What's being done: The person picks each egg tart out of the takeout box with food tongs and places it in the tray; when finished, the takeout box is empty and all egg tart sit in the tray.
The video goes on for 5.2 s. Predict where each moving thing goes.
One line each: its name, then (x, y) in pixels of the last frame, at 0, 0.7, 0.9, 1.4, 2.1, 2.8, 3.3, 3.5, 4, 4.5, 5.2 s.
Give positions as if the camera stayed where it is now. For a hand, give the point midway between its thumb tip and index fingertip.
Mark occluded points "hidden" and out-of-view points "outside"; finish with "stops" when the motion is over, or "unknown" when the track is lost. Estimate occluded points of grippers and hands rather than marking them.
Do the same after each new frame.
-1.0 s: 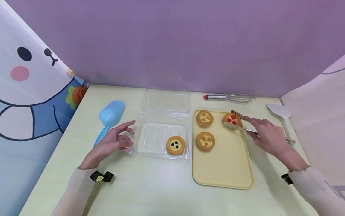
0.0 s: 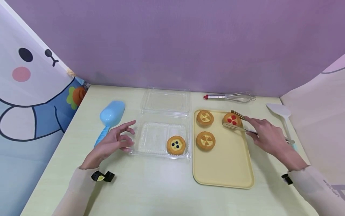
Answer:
egg tart with three blueberries: (176, 145) (176, 145) (176, 145) (176, 145) (176, 145) (170, 137) (170, 136) (170, 137) (170, 136) (166, 135) (161, 136)
metal food tongs: (259, 130) (260, 130) (260, 129) (236, 120) (202, 129) (195, 123) (196, 123) (197, 124) (196, 126) (190, 126) (185, 128)
right hand: (245, 125) (246, 125) (245, 124) (221, 118) (192, 134) (184, 128) (185, 128) (186, 129) (184, 131) (177, 131) (172, 132)

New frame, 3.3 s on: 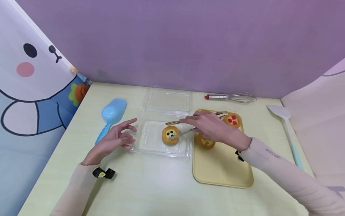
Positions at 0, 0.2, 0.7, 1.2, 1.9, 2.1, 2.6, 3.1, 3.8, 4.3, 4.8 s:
egg tart with three blueberries: (170, 135) (171, 135) (171, 134) (167, 134) (162, 134) (161, 135) (162, 134) (176, 128) (220, 125) (236, 134) (235, 142)
metal food tongs: (197, 122) (198, 123) (197, 125) (191, 125) (186, 127) (185, 128) (187, 128) (203, 126) (254, 131) (270, 144) (268, 153)
right hand: (186, 127) (187, 128) (185, 130) (178, 129) (173, 131) (172, 131) (174, 131) (190, 128) (235, 129) (252, 140) (250, 149)

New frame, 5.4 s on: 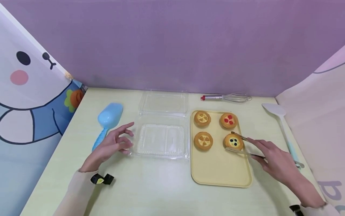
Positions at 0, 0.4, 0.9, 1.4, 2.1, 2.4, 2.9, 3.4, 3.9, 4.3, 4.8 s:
metal food tongs: (266, 154) (266, 154) (267, 154) (275, 154) (273, 149) (269, 149) stops
left hand: (131, 134) (132, 134) (131, 134) (131, 133) (131, 132) (132, 132) (132, 132) (131, 123) (157, 141) (163, 151) (164, 152)
right hand: (249, 149) (249, 149) (251, 149) (260, 148) (266, 137) (263, 136) (262, 137) (252, 132) (213, 138) (205, 142) (203, 144)

